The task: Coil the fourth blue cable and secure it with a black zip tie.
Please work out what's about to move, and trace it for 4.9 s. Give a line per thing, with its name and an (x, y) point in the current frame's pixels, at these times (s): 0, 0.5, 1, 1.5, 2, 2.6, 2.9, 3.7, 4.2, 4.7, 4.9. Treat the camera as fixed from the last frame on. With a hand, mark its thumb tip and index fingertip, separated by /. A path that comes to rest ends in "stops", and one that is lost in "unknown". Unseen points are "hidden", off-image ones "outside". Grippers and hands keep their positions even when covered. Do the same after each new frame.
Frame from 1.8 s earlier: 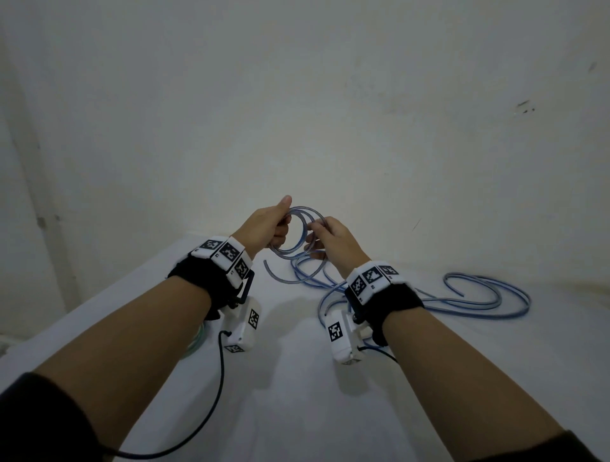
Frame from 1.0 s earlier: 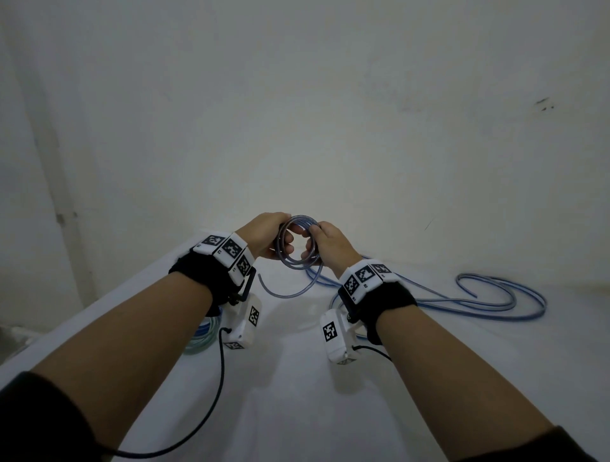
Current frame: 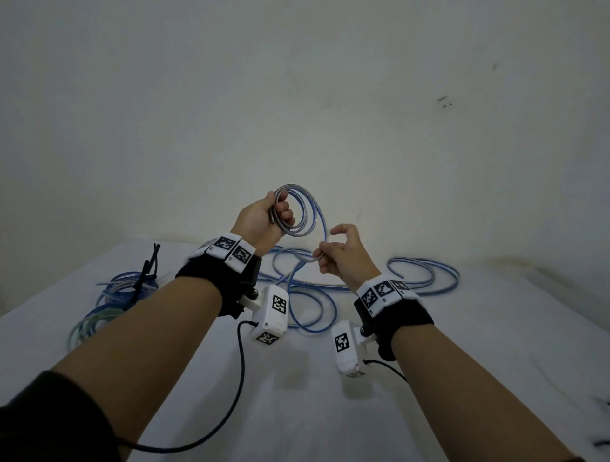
blue cable: (298, 211) (338, 223) (401, 256) (473, 304) (560, 335) (571, 358) (565, 351) (425, 289) (330, 255) (322, 255) (327, 260)
black zip tie: hidden outside outside hidden hidden outside outside (496, 262) (342, 241) stops
left hand: (271, 193)/(287, 197) (313, 200)/(339, 216) (395, 215)/(400, 244) (465, 262)/(482, 281) (550, 290)/(556, 310) (561, 314)/(566, 337) (554, 305)/(560, 329) (410, 255)/(417, 274) (316, 226)/(325, 242) (313, 227)/(317, 242) (320, 231)/(321, 245)
right hand: (323, 244)/(330, 236) (354, 237)/(346, 238) (416, 238)/(417, 226) (474, 266)/(469, 265) (568, 293)/(566, 296) outside outside (479, 258)/(476, 261) (341, 240)/(339, 242) (338, 246)/(335, 246) (342, 246)/(339, 245)

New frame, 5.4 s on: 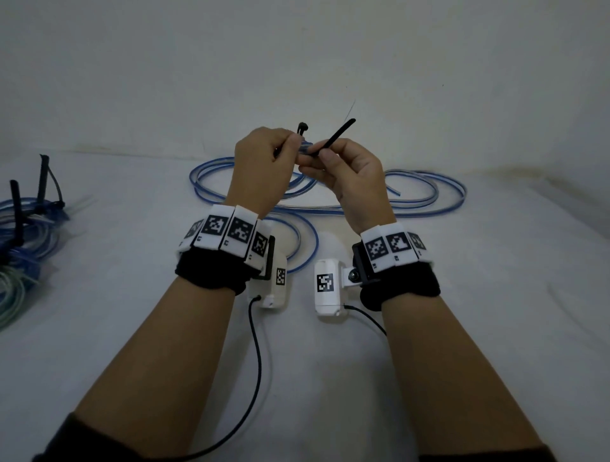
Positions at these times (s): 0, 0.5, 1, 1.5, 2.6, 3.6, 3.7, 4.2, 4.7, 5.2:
blue cable: (299, 175) (292, 169) (298, 168) (293, 174) (297, 177) (298, 177) (296, 177) (303, 207) (301, 212) (303, 215)
black zip tie: (322, 148) (316, 146) (328, 151) (314, 171) (310, 167) (315, 163) (313, 167) (334, 183) (331, 178) (330, 172)
left hand: (292, 131)/(302, 141) (289, 132)/(298, 138) (301, 144)/(304, 145) (296, 143)/(295, 140) (301, 144)/(301, 140) (303, 143)/(306, 140) (304, 146)/(307, 142) (323, 178)/(330, 179) (320, 173)/(327, 177) (324, 167)/(324, 174)
right hand: (323, 153)/(312, 150) (320, 149)/(310, 145) (333, 137)/(331, 133) (322, 147)/(319, 149) (316, 158)/(310, 162) (318, 147)/(314, 146) (318, 151)/(314, 146) (348, 158)/(348, 163) (337, 162)/(336, 169) (330, 161)/(325, 171)

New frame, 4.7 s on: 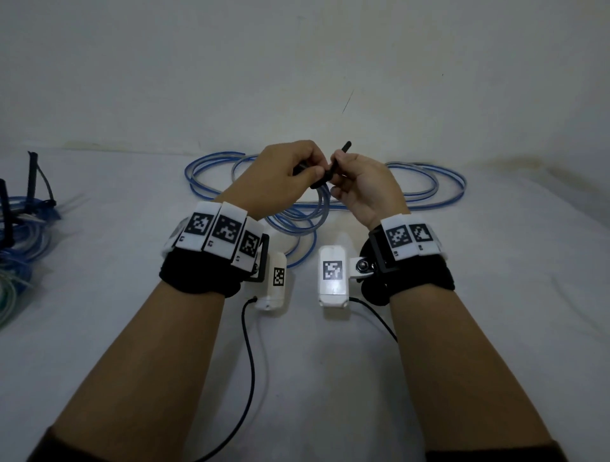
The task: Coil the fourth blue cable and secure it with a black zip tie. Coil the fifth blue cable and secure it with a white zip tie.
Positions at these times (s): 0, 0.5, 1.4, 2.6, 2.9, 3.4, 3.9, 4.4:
blue cable: (300, 207) (302, 210) (273, 160) outside outside outside stops
black zip tie: (330, 171) (329, 165) (285, 108) outside outside outside outside outside
blue cable: (303, 249) (303, 249) (303, 249) (303, 249) (303, 249) (303, 249) (303, 249) (300, 219)
left hand: (318, 166)/(326, 170) (322, 160)/(323, 167) (300, 130)/(288, 127) outside outside (198, 117)/(200, 132) (266, 250)/(266, 233) (275, 239)/(272, 237)
right hand: (336, 155)/(335, 161) (329, 153)/(324, 164) (324, 103)/(322, 130) outside outside (228, 216)/(268, 165) (345, 189)/(347, 181) (331, 208)/(324, 209)

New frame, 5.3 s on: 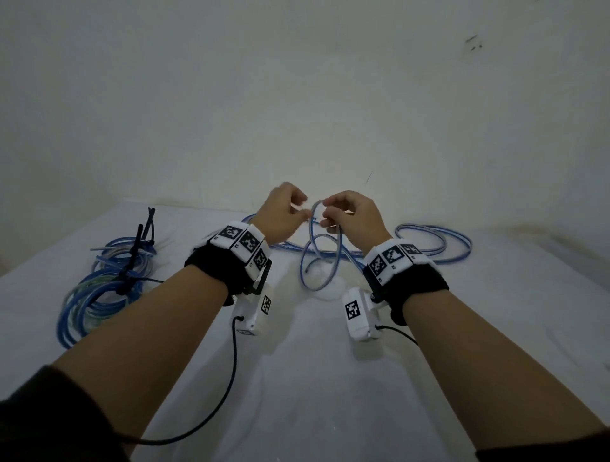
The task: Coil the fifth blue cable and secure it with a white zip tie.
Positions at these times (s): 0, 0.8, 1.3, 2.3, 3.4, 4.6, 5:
blue cable: (320, 248) (315, 226) (295, 217) (284, 260) (301, 246) (263, 204) (263, 209)
left hand: (308, 208)/(304, 199) (280, 166)/(290, 178) (261, 155)/(276, 160) (242, 185)/(250, 192) (258, 201)/(255, 216) (249, 157)/(262, 164) (252, 188)/(245, 201)
right hand: (330, 210)/(325, 207) (326, 205)/(317, 198) (302, 218)/(293, 206) (284, 234)/(268, 228) (287, 207)/(284, 203) (273, 210)/(266, 208) (265, 204)/(264, 201)

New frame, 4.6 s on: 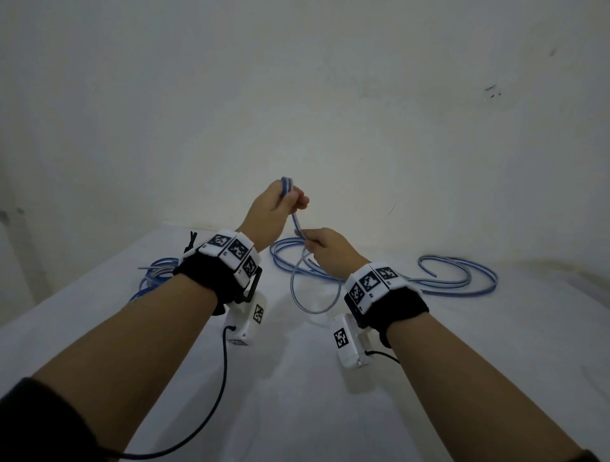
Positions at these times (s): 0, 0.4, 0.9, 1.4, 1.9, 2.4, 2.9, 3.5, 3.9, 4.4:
blue cable: (298, 233) (298, 238) (301, 241) (292, 223) (293, 215) (297, 215) (308, 251) (306, 247) (298, 210) (300, 216)
left hand: (291, 192)/(301, 198) (290, 219)/(283, 230) (293, 223)/(291, 244) (283, 199)/(291, 215) (276, 193)/(285, 202) (295, 212)/(301, 215) (297, 238)/(290, 254) (306, 220)/(311, 238) (281, 190)/(295, 197) (296, 202)/(305, 208)
right hand: (308, 239)/(300, 237) (301, 234)/(300, 231) (300, 228)/(297, 236) (314, 230)/(304, 228) (324, 233)/(318, 231) (304, 253)/(300, 253) (321, 258)/(329, 255) (324, 239)/(320, 241) (341, 258)/(334, 255) (320, 269)/(311, 270)

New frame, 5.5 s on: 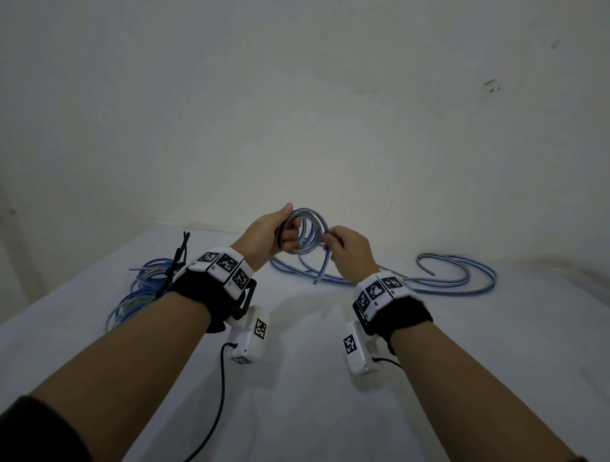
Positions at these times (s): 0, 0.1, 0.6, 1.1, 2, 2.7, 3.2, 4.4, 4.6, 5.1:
blue cable: (305, 231) (303, 229) (299, 225) (292, 247) (319, 216) (301, 222) (294, 231) (267, 226) (265, 227) (264, 215)
left hand: (291, 204)/(300, 225) (289, 209)/(300, 221) (284, 203)/(293, 223) (282, 214)/(286, 234) (284, 212)/(296, 214) (281, 202)/(293, 192) (278, 209)/(292, 215) (260, 208)/(266, 221) (256, 205)/(263, 211) (239, 196)/(245, 183)
right hand: (326, 235)/(322, 240) (322, 240)/(323, 240) (306, 241)/(306, 238) (298, 221)/(295, 228) (342, 206)/(338, 202) (320, 200)/(308, 206) (302, 198)/(299, 211) (280, 208)/(273, 211) (281, 204)/(276, 205) (281, 187)/(274, 201)

